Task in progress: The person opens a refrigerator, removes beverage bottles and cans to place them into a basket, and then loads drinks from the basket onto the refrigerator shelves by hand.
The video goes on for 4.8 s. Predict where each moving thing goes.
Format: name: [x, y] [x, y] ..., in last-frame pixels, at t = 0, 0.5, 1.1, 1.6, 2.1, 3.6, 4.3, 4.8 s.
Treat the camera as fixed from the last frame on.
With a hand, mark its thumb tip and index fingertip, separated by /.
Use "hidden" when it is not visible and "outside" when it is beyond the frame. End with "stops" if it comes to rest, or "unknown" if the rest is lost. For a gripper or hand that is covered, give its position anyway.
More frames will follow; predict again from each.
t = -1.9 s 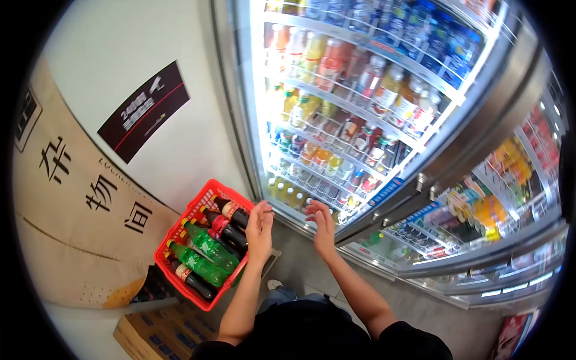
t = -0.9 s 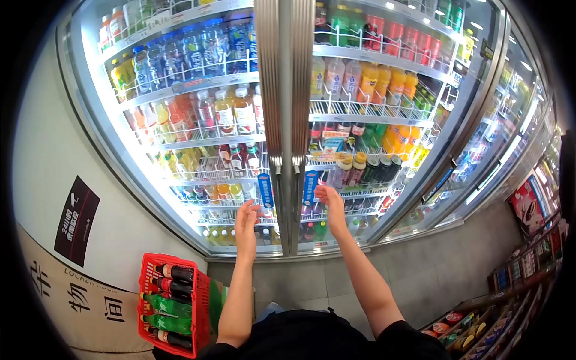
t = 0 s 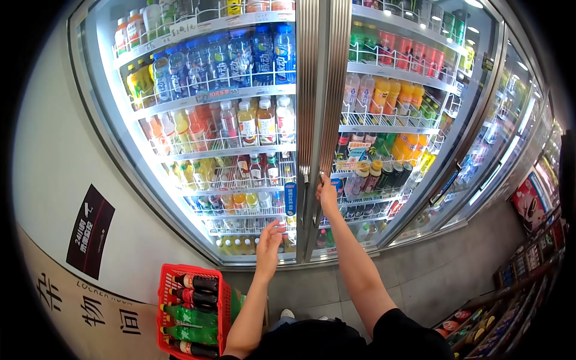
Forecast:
glass refrigerator door: [389, 139] [392, 151] [392, 149] [398, 167] [405, 204] [493, 218] [501, 234] [490, 238]
left hand: [278, 234]/[278, 223] [269, 212]/[271, 203] [271, 230]/[275, 220] [306, 253]/[309, 241] [348, 301]/[350, 288] [392, 219]/[395, 210] [421, 194]/[422, 189] [410, 173]/[410, 170]
right hand: [325, 175]/[320, 190] [326, 175]/[319, 191] [325, 175]/[320, 191] [346, 218]/[337, 237] [394, 279]/[386, 292] [435, 230]/[449, 214] [446, 203]/[451, 192] [429, 172]/[431, 168]

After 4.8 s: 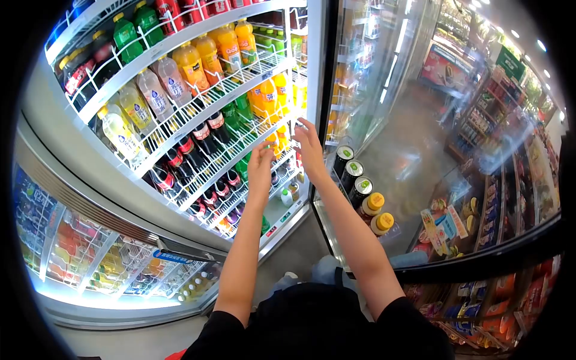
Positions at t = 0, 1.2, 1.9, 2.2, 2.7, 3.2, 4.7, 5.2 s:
glass refrigerator door: [432, 153] [403, 161] stops
orange Fanta bottle: [267, 97] [267, 97] [268, 96] [279, 95] [278, 102] [286, 150] [226, 325] [197, 340]
left hand: [271, 151]/[271, 144] [259, 100]/[259, 101] [264, 100]/[266, 100] [272, 103]/[268, 97] [281, 114]/[269, 102] [281, 156]/[281, 149] [239, 333]/[220, 324] [212, 344]/[197, 338]
right hand: [297, 132]/[299, 121] [295, 93]/[285, 100] [284, 95]/[277, 102] [296, 99]/[284, 103] [298, 107]/[285, 114] [288, 163]/[296, 145] [241, 325]/[225, 308] [210, 339]/[197, 324]

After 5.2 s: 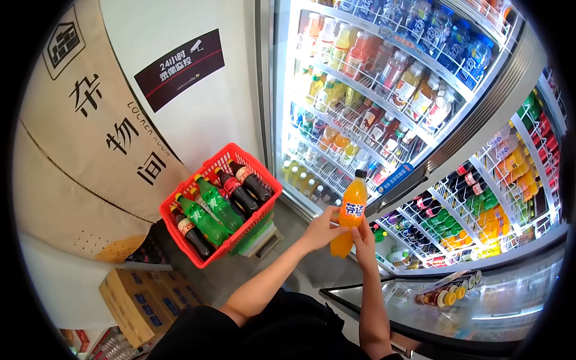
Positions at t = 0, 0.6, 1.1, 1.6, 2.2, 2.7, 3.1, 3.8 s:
orange Fanta bottle: [350, 214] [272, 180] [229, 180] [229, 187] [227, 189] [227, 188] [227, 188] [231, 194]
left hand: [346, 229]/[339, 210] [269, 195]/[261, 178] [232, 189]/[219, 181] [236, 196]/[221, 191] [237, 200]/[226, 196] [227, 195]/[222, 189] [231, 202]/[227, 192] [311, 205]/[312, 190]
right hand: [353, 228]/[359, 212] [275, 191]/[281, 171] [236, 186]/[233, 171] [236, 190]/[234, 180] [236, 193]/[236, 182] [235, 201]/[236, 183] [235, 203]/[239, 185] [377, 212]/[373, 201]

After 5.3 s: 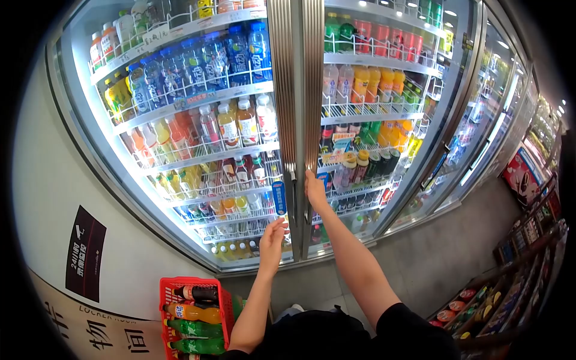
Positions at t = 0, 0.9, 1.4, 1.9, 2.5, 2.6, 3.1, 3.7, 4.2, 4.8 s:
glass refrigerator door: [373, 135] [400, 165] [431, 218] [471, 251] [507, 232] [507, 222] [495, 211] [493, 200] [486, 196] [469, 242]
left hand: [280, 229]/[284, 220] [299, 248]/[303, 240] [342, 290]/[345, 281] [399, 299]/[403, 289] [406, 261]/[409, 251] [400, 245]/[401, 236] [391, 191]/[393, 187] [407, 170]/[409, 168] [411, 162]/[411, 160] [405, 146]/[405, 144]
right hand: [308, 170]/[305, 190] [343, 224]/[341, 239] [397, 270]/[392, 284] [452, 292]/[442, 300] [443, 271]/[447, 267] [453, 246]/[454, 241] [434, 194]/[436, 183] [448, 169]/[449, 161] [460, 168]/[459, 163] [428, 143]/[422, 144]

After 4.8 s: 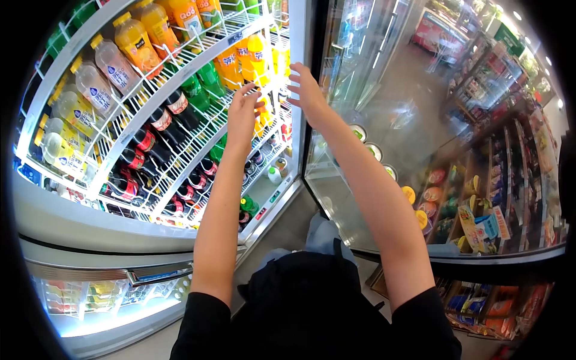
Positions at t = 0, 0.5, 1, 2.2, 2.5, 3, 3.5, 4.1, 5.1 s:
orange Fanta bottle: [258, 59] [258, 59] [260, 71] [252, 111] [262, 142] [289, 199] [244, 281] [205, 337] outside
left hand: [255, 94]/[256, 87] [251, 67]/[250, 65] [253, 59]/[252, 56] [250, 110]/[240, 98] [246, 144]/[256, 132] [290, 226]/[290, 211] [258, 313]/[248, 295] outside/[209, 347] outside
right hand: [297, 64]/[289, 67] [282, 59]/[275, 65] [267, 48]/[261, 53] [267, 107]/[263, 99] [265, 175]/[272, 149] [288, 236]/[285, 215] [262, 308]/[250, 292] [231, 355]/[217, 341] outside

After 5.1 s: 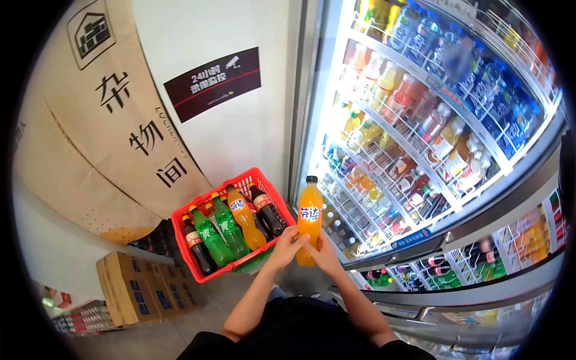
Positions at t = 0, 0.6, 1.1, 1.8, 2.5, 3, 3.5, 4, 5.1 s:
orange Fanta bottle: [310, 220] [277, 228] [264, 205] [257, 204] [258, 205] stops
left hand: [307, 238]/[307, 229] [280, 241]/[277, 234] [258, 223]/[252, 210] [258, 207]/[255, 208] [253, 217]/[254, 214] [237, 228]/[236, 220] [226, 234]/[228, 225] [279, 236]/[281, 225] [422, 269]/[428, 259]
right hand: [304, 245]/[310, 229] [283, 247]/[284, 222] [262, 223]/[264, 200] [262, 213]/[266, 196] [262, 216]/[266, 200] [262, 217]/[265, 201] [271, 218]/[272, 206] [330, 233]/[331, 224] [444, 288]/[444, 280]

